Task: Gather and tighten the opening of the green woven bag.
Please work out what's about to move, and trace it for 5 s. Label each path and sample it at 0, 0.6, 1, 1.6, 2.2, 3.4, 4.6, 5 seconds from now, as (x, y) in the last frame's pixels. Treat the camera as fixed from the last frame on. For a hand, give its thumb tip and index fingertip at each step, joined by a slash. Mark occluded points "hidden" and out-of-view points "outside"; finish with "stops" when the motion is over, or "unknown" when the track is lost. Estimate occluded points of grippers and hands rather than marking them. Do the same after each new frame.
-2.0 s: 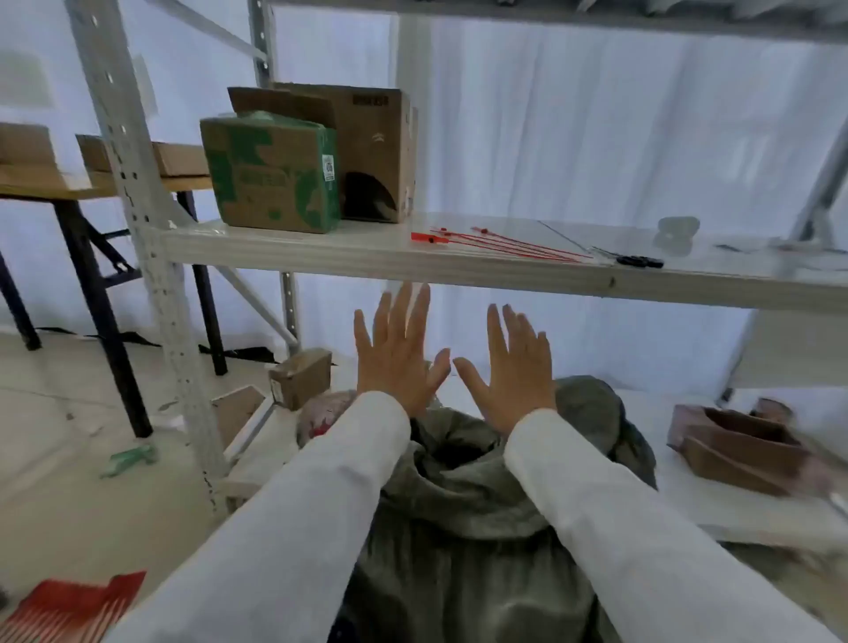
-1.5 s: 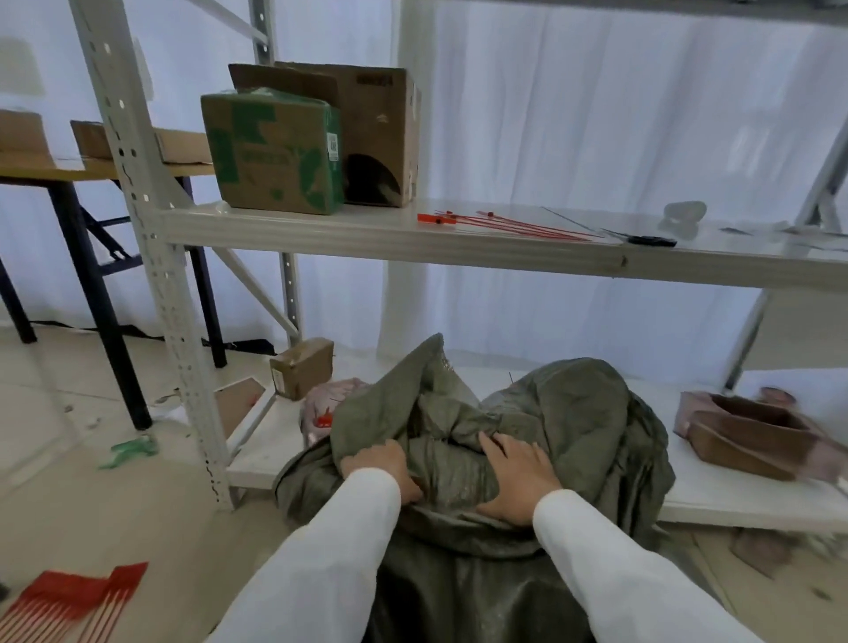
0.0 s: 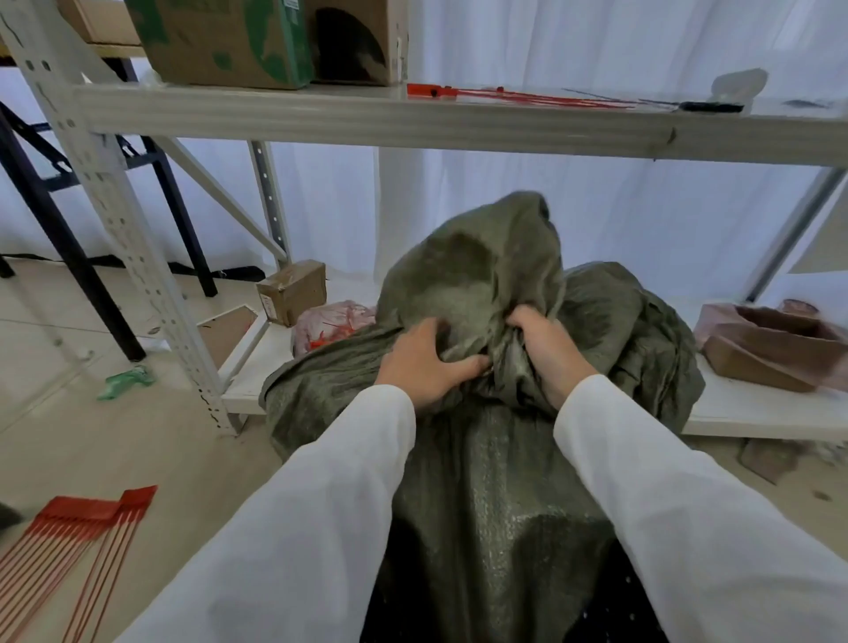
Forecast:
green woven bag: (484, 418) (487, 418) (489, 416) (499, 401) (479, 387) (473, 398) (476, 405) (485, 392)
left hand: (496, 358)/(457, 325) (492, 355)/(485, 323) (496, 373)/(456, 315) (492, 342)/(500, 322) (461, 292)/(457, 279) (452, 298)/(469, 311) (498, 306)/(500, 321) (483, 299)/(462, 313)
right hand: (500, 315)/(486, 316) (480, 317)/(483, 301) (464, 310)/(479, 291) (509, 271)/(509, 281) (452, 294)/(503, 224) (459, 327)/(441, 311) (463, 360)/(445, 349) (541, 286)/(554, 264)

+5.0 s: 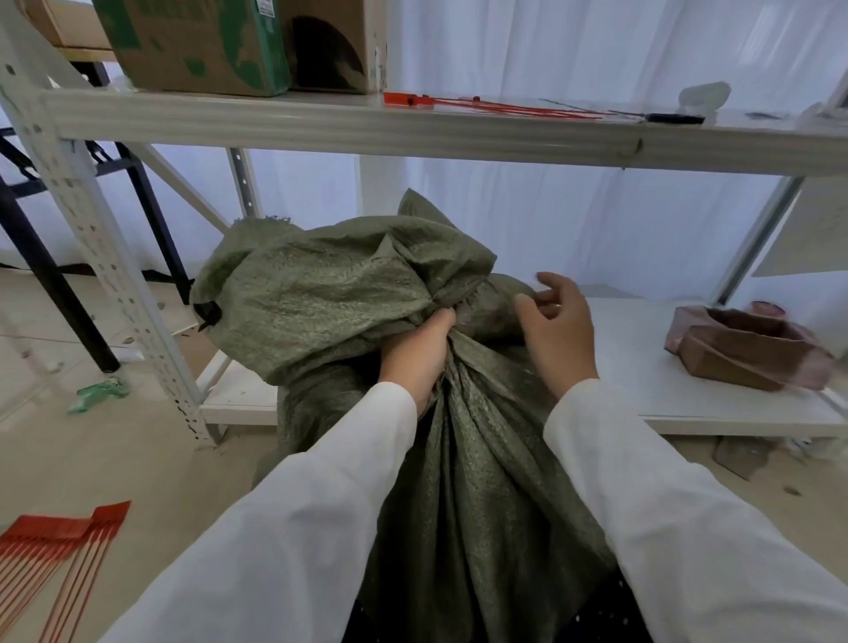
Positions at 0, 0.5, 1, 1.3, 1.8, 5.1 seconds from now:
green woven bag: (461, 398) (469, 399) (459, 406) (490, 383) (501, 338) hidden
left hand: (459, 305)/(440, 319) (496, 292)/(453, 280) (509, 330)/(464, 297) (483, 361)/(445, 316) (472, 289)/(477, 331) unknown
right hand: (516, 293)/(529, 270) (489, 287)/(481, 311) (431, 338)/(432, 328) (518, 274)/(544, 244) (553, 238)/(579, 213) unknown

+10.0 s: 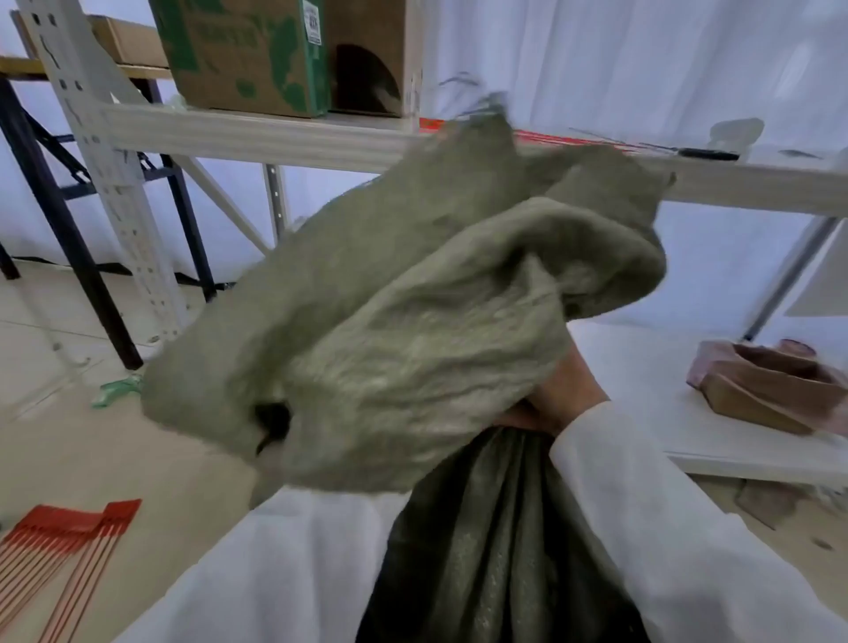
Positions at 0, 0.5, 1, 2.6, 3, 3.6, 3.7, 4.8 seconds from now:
green woven bag: hidden hidden (471, 394) (479, 496) (423, 397) (486, 429) (487, 425) (487, 465)

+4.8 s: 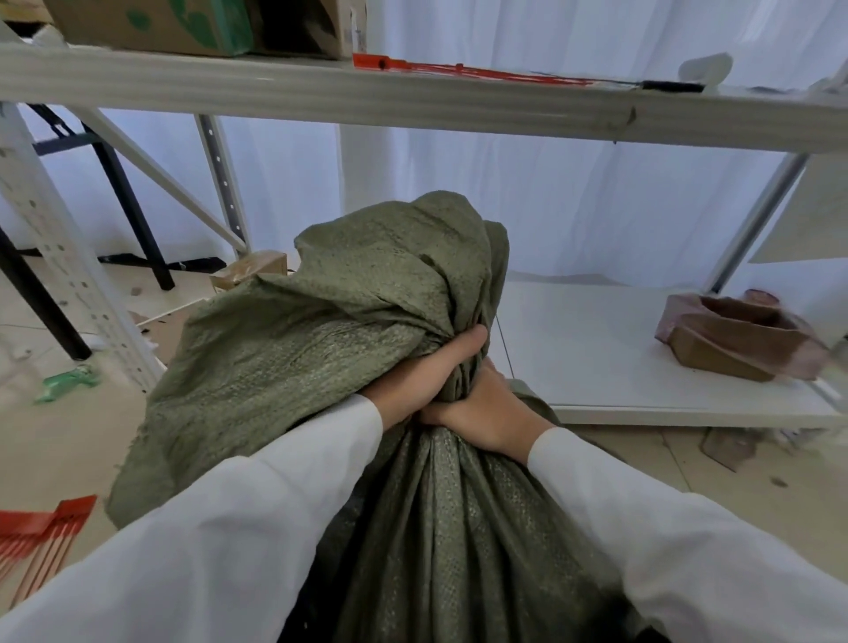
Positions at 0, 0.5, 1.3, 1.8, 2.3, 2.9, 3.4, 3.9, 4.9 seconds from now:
green woven bag: (437, 437) (425, 438) (432, 424) (421, 420) (428, 439) (424, 439) (432, 425) (423, 434) (426, 448)
left hand: (495, 310)/(463, 291) (464, 317)/(441, 292) (468, 365)/(455, 349) (396, 401)/(391, 405) (418, 421)/(407, 384) (424, 414)/(410, 360) (399, 402)/(404, 413) (418, 402)/(419, 393) (420, 343)/(417, 351)
right hand: (404, 412)/(410, 341) (398, 423)/(382, 391) (409, 389)/(392, 346) (404, 360)/(404, 344) (393, 419)/(408, 377) (394, 411)/(392, 364) (412, 373)/(417, 339) (399, 387)/(405, 383) (393, 406)/(385, 394)

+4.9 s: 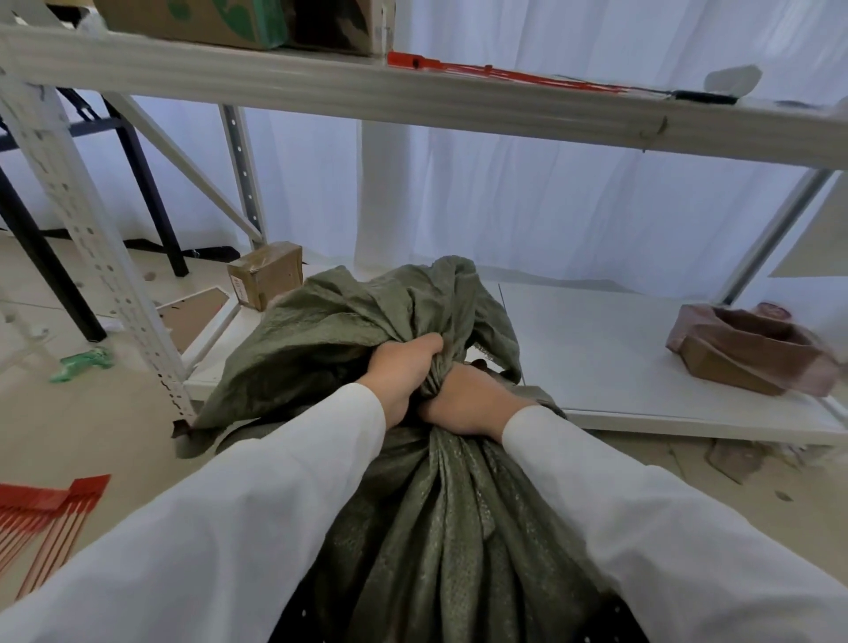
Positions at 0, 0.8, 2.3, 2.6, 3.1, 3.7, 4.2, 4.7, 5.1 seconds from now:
green woven bag: (444, 444) (436, 425) (428, 454) (432, 431) (443, 435) (428, 448) (412, 440) (404, 446) (397, 445)
left hand: (443, 341)/(438, 349) (392, 332)/(387, 300) (417, 389)/(420, 361) (426, 372)/(436, 307) (431, 403)/(460, 318) (410, 388)/(414, 369) (403, 310)/(392, 256) (231, 324)/(241, 334) (219, 278)/(183, 263)
right hand: (413, 402)/(404, 389) (422, 404)/(418, 397) (401, 404)/(410, 378) (407, 396)/(408, 378) (416, 415)/(410, 393) (415, 399)/(424, 373) (405, 406)/(401, 386) (402, 414)/(397, 397) (402, 409)/(401, 395)

